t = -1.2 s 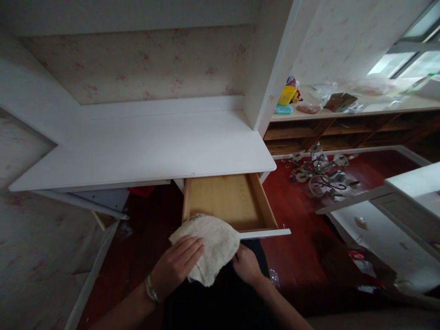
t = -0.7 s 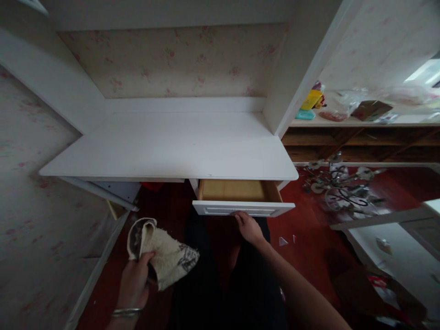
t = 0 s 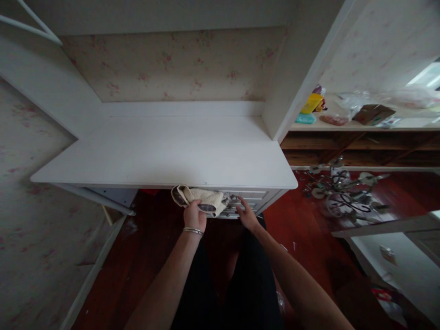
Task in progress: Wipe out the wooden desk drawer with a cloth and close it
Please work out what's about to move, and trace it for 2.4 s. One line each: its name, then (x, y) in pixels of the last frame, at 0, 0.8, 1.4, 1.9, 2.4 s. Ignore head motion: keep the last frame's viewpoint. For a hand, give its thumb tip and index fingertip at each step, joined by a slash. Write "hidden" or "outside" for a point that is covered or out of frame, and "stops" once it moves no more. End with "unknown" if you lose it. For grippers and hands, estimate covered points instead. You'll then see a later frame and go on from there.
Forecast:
cream cleaning cloth: (205, 201) (269, 197) (218, 202) (234, 197) (256, 203)
left hand: (202, 201)/(198, 196) (274, 197)/(269, 193) (221, 201)/(216, 199) (238, 196)/(233, 190) (259, 201)/(256, 199)

